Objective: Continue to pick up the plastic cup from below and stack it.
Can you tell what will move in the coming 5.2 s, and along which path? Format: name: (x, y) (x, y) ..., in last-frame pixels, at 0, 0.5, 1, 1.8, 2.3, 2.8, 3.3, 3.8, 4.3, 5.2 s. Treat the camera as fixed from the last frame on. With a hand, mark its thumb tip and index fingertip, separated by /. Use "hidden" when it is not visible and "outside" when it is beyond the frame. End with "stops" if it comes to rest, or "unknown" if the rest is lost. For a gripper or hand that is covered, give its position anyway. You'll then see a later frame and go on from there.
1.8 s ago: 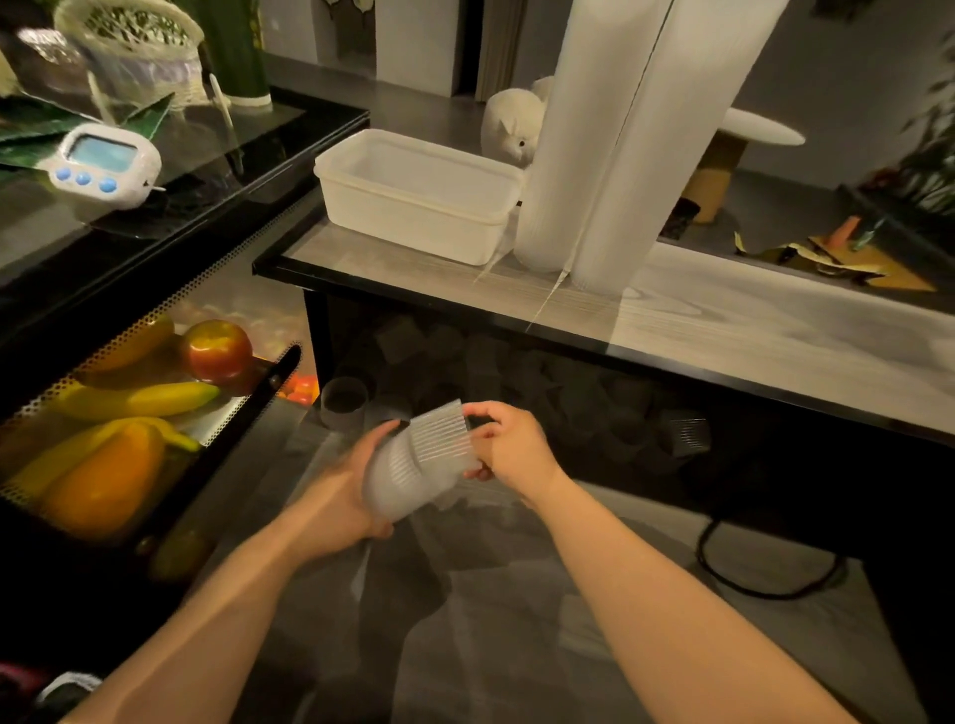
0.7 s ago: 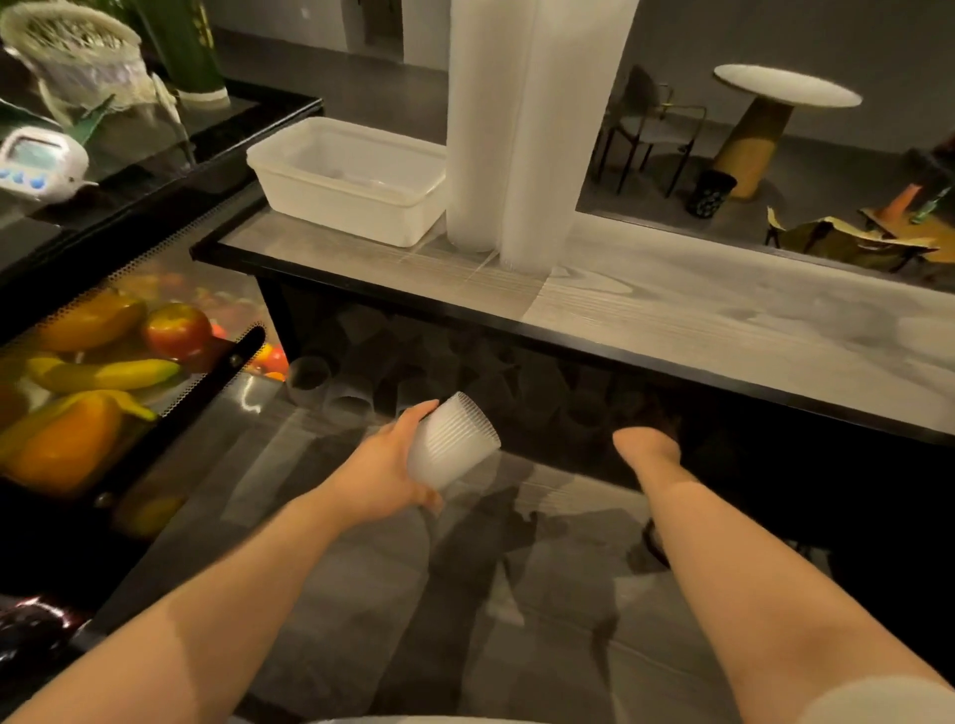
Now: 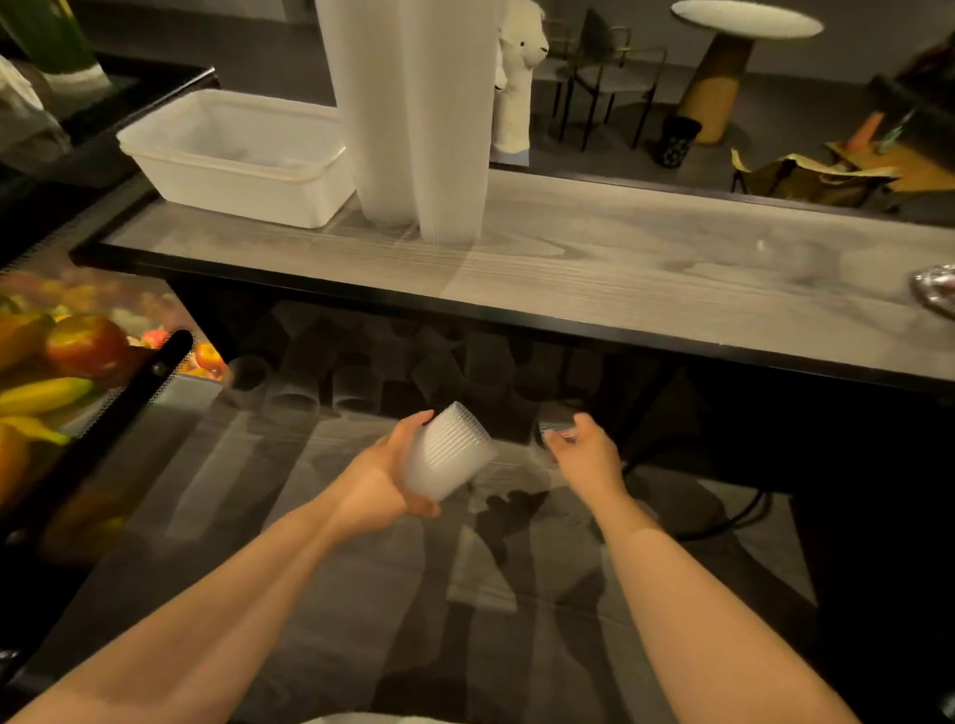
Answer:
stack of ribbed plastic cups: (446, 452) (473, 475) (472, 480) (467, 468) (475, 472) (469, 458) (452, 445) (438, 456) (437, 455) (389, 474)
clear ribbed plastic cup: (558, 425) (555, 432) (529, 454) hidden hidden hidden hidden hidden hidden hidden
clear ribbed plastic cup: hidden hidden (560, 439) (549, 445) (546, 428) (506, 428) hidden hidden hidden hidden
clear ribbed plastic cup: hidden (589, 378) (589, 378) (589, 378) (589, 378) (589, 378) (589, 378) (560, 371) (533, 365) (356, 459)
left hand: (440, 510)/(428, 406) (453, 527)/(458, 419) (455, 530)/(468, 425) (450, 519)/(450, 427) (459, 526)/(457, 430) (452, 515)/(446, 415) (437, 499)/(427, 407) (425, 507)/(418, 420) (424, 511)/(411, 420) (382, 538)/(360, 438)
right hand: (548, 431)/(567, 420) (576, 425)/(561, 415) (534, 468)/(517, 453) (539, 483)/(531, 466) (570, 429)/(578, 417) (536, 437)/(518, 411) (524, 425)/(509, 407) (573, 394)/(575, 393) (551, 402)/(558, 389) (435, 455)/(416, 426)

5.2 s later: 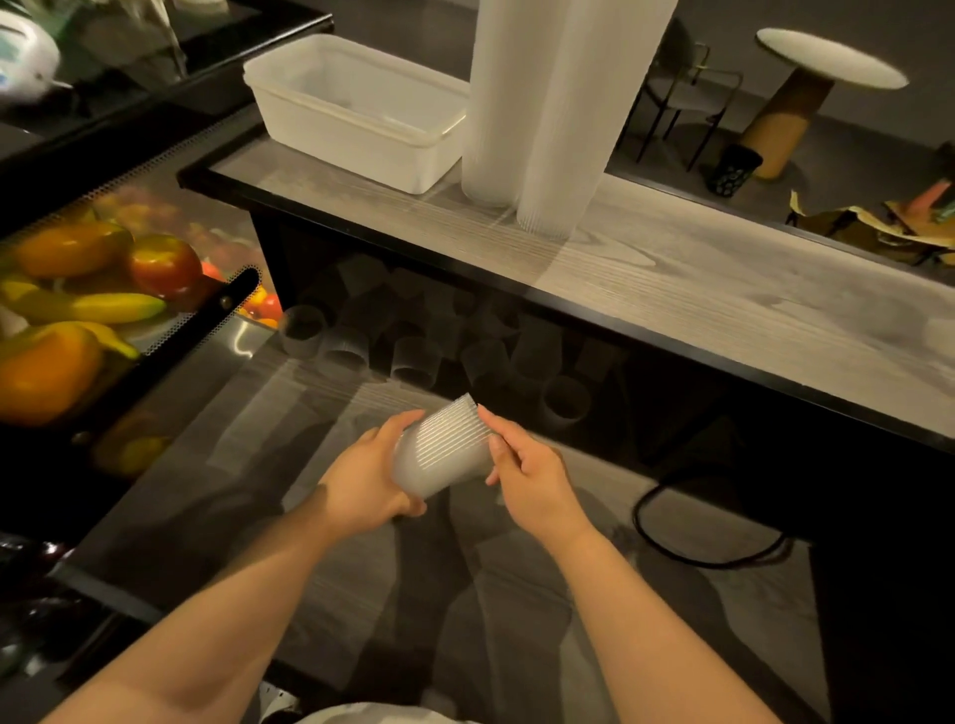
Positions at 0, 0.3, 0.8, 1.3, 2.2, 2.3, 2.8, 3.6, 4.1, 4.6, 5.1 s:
stack of ribbed plastic cups: (443, 448) (422, 467) (396, 457) (380, 446) (304, 422) (297, 421) (276, 419) (257, 399) (259, 403) (284, 394) (246, 399)
clear ribbed plastic cup: (566, 400) (566, 400) (566, 400) (473, 395) hidden hidden hidden hidden hidden hidden hidden
clear ribbed plastic cup: (415, 361) (415, 361) (415, 361) (415, 361) (415, 361) (415, 361) (407, 364) (390, 354) (329, 360) (323, 372) hidden
left hand: (425, 507)/(416, 407) (404, 525)/(390, 430) (380, 515)/(361, 418) (364, 512)/(348, 408) (291, 483)/(268, 392) (282, 483)/(262, 392) (262, 474)/(244, 388) (242, 455)/(222, 357) (242, 469)/(229, 348) (268, 456)/(251, 350) (246, 437)/(202, 392)
right hand: (494, 438)/(479, 406) (513, 441)/(497, 422) (547, 437)/(546, 417) (493, 388)/(494, 363) (414, 389)/(392, 373) (422, 387)/(411, 378) (412, 363)/(428, 368) (394, 346)/(407, 347) (341, 345)/(338, 327) (340, 363)/(327, 340) (349, 392)/(352, 365)

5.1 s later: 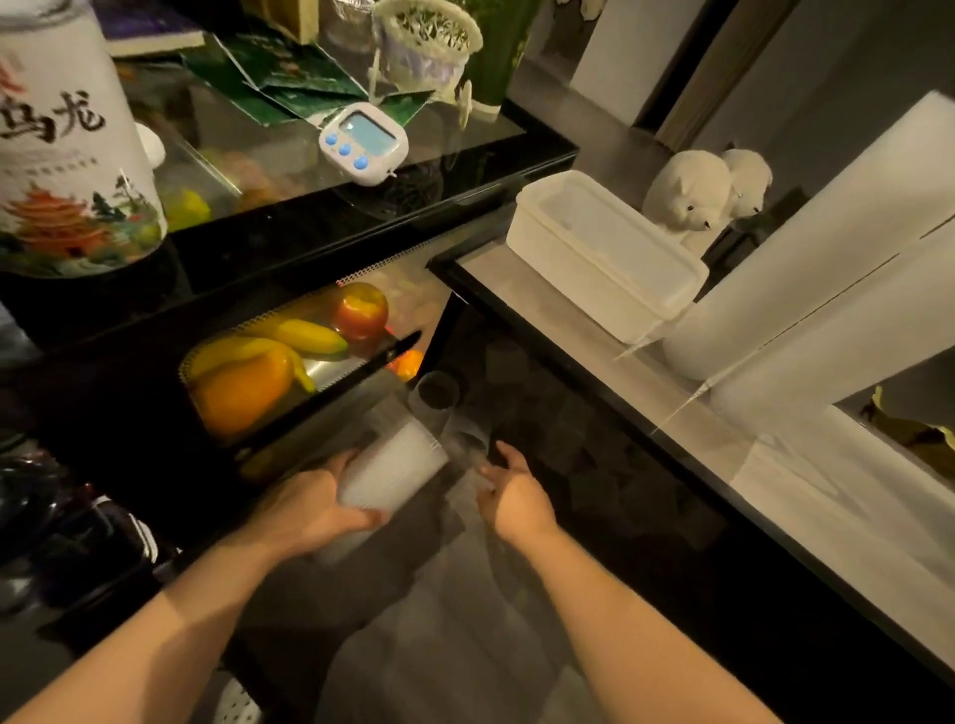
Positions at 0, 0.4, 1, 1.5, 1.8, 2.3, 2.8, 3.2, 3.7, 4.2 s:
stack of ribbed plastic cups: (392, 467) (367, 458) (392, 465) (395, 463) (377, 452) (357, 460) (357, 471) (402, 485) (499, 537) (572, 581)
clear ribbed plastic cup: (466, 442) (462, 434) (451, 431) (420, 448) hidden hidden hidden hidden hidden hidden
clear ribbed plastic cup: (434, 397) (434, 397) (434, 397) (434, 397) (434, 397) (422, 403) (440, 426) (506, 448) (562, 520) (606, 579)
left hand: (389, 512)/(350, 442) (362, 519)/(335, 434) (377, 518)/(365, 432) (379, 513)/(362, 426) (364, 502)/(340, 425) (343, 514)/(321, 434) (334, 529)/(318, 445) (379, 546)/(367, 455) (458, 593)/(480, 494) (516, 619)/(555, 531)
right hand: (476, 487)/(480, 456) (472, 471)/(480, 436) (471, 440)/(470, 401) (431, 441)/(429, 423) (437, 423)/(432, 417) (419, 436)/(419, 421) (427, 437)/(443, 408) (533, 447)/(531, 427) (589, 536)/(568, 520) (628, 613)/(604, 584)

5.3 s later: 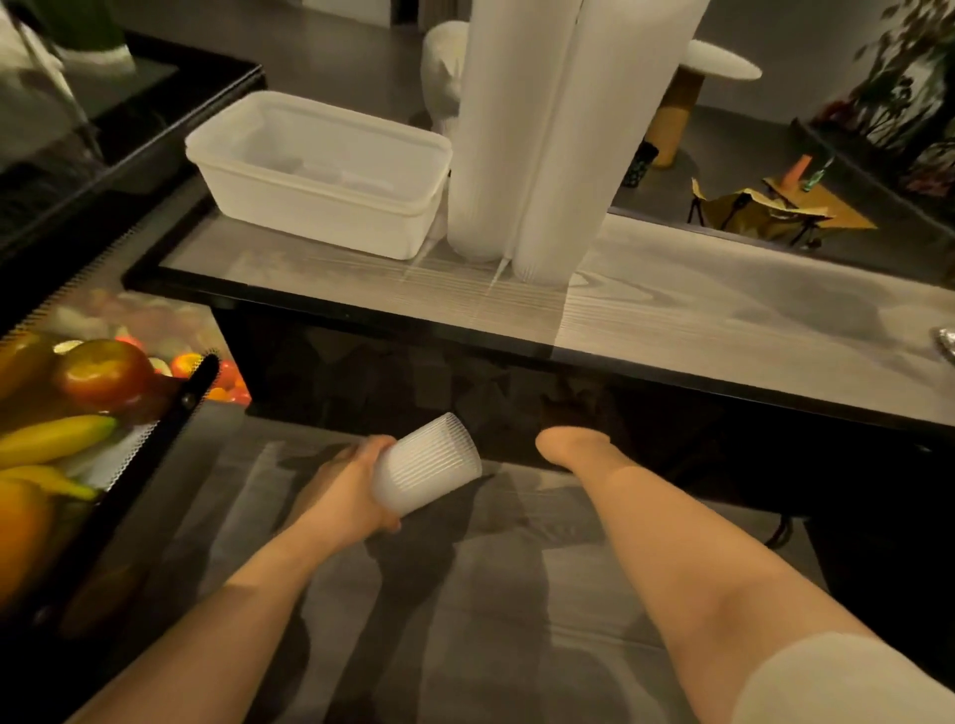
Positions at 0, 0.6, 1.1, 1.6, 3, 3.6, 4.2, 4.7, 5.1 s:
stack of ribbed plastic cups: (427, 464) (428, 479) (442, 516) (473, 537) (435, 530) (435, 506) (440, 472) (422, 485) (427, 499)
clear ribbed plastic cup: hidden (545, 428) (493, 490) (506, 517) hidden hidden hidden hidden hidden
clear ribbed plastic cup: hidden hidden (596, 451) (596, 451) (546, 455) (495, 468) (472, 446) hidden hidden
clear ribbed plastic cup: hidden hidden (526, 416) (526, 416) (526, 416) (526, 416) (526, 416) (526, 416) (517, 440)
left hand: (402, 524)/(391, 438) (405, 539)/(400, 452) (405, 593)/(406, 480) (438, 615)/(429, 501) (416, 607)/(390, 500) (419, 570)/(395, 481) (426, 535)/(398, 461) (413, 544)/(375, 467) (422, 571)/(386, 485)
right hand: (538, 424)/(555, 407) (570, 436)/(562, 435) (521, 503)/(505, 472) (538, 512)/(522, 483) (569, 440)/(577, 439) (514, 456)/(498, 437) (494, 461)/(473, 433) (522, 455)/(516, 455) (526, 445)/(517, 431)

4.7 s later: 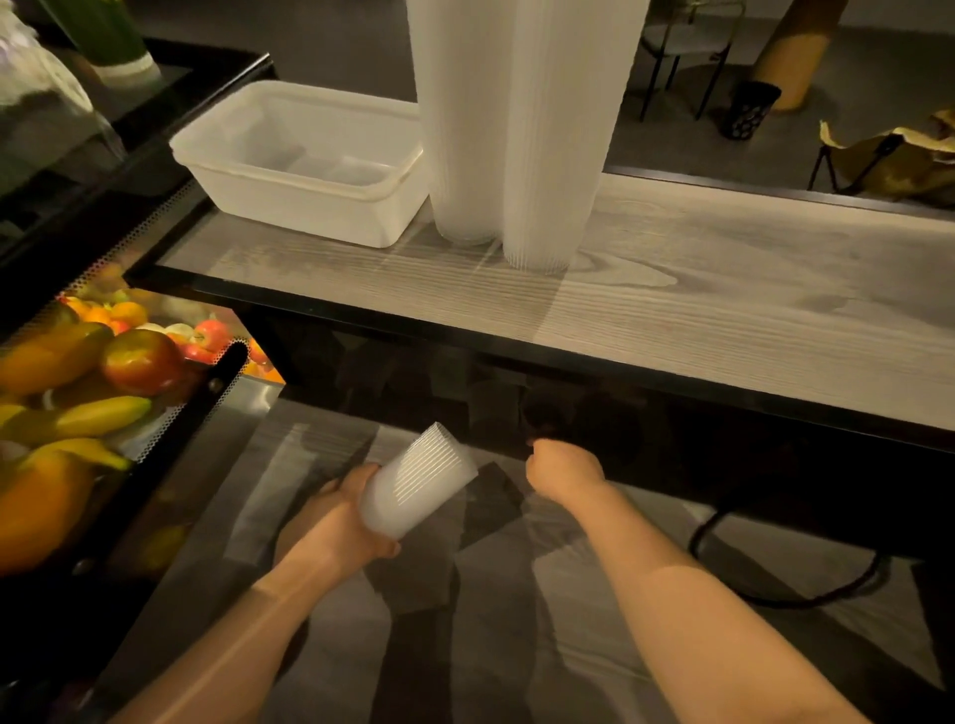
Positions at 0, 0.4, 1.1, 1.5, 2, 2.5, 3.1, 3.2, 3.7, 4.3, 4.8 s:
stack of ribbed plastic cups: (418, 481) (418, 496) (395, 526) (373, 495) (377, 497) (390, 484) (396, 476) (389, 474) (365, 473) (338, 468) (328, 450)
clear ribbed plastic cup: (546, 418) (526, 440) (430, 500) hidden hidden hidden hidden hidden hidden hidden hidden
clear ribbed plastic cup: hidden hidden (492, 486) (521, 458) (450, 456) (408, 465) hidden hidden hidden hidden hidden
clear ribbed plastic cup: hidden hidden hidden hidden hidden (528, 399) (528, 399) (528, 399) (490, 417) (357, 444) hidden
left hand: (402, 540)/(373, 459) (404, 570)/(379, 478) (376, 590)/(366, 489) (343, 565)/(335, 473) (351, 573)/(345, 473) (382, 551)/(360, 461) (368, 546)/(357, 452) (359, 542)/(347, 451) (336, 537)/(324, 447) (311, 532)/(302, 446) (299, 520)/(290, 443)
right hand: (534, 456)/(532, 454) (530, 448)/(524, 430) (447, 505)/(438, 476) (533, 445)/(567, 452) (485, 440)/(482, 419) (436, 461)/(428, 427) (532, 419)/(542, 409) (526, 404)/(535, 401) (525, 422)/(522, 423) (400, 433)/(377, 414) (449, 384)/(461, 381)

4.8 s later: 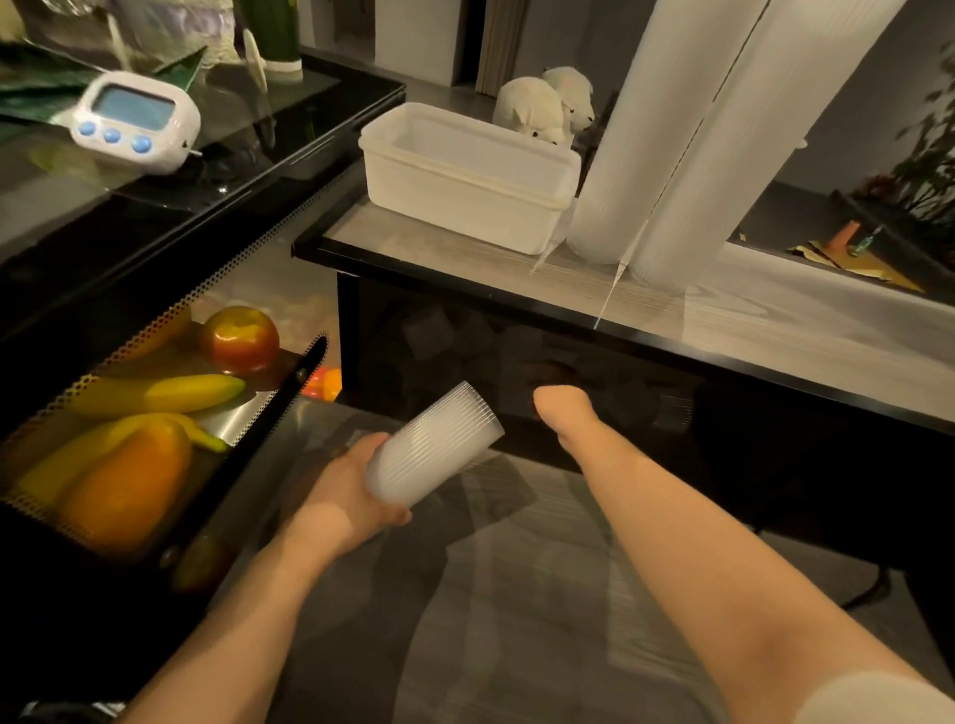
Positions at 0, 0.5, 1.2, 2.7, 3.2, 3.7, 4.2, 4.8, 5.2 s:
stack of ribbed plastic cups: (434, 445) (408, 460) (414, 462) (435, 454) (462, 463) (480, 471) (496, 482) (513, 491) (505, 491)
clear ribbed plastic cup: hidden hidden hidden (525, 402) (534, 416) (522, 441) hidden hidden hidden
clear ribbed plastic cup: hidden hidden hidden hidden hidden hidden hidden (613, 431) (570, 453)
left hand: (406, 514)/(388, 438) (379, 523)/(359, 439) (386, 525)/(363, 439) (407, 517)/(395, 445) (433, 530)/(412, 443) (451, 540)/(424, 450) (467, 546)/(439, 457) (486, 566)/(462, 470) (476, 567)/(453, 469)
right hand: (542, 392)/(543, 393) (513, 369)/(533, 372) (510, 416)/(504, 398) (536, 404)/(539, 402) (560, 417)/(556, 411) (556, 441)/(536, 424) (616, 450)/(624, 434) (632, 444)/(629, 427) (590, 454)/(575, 443)

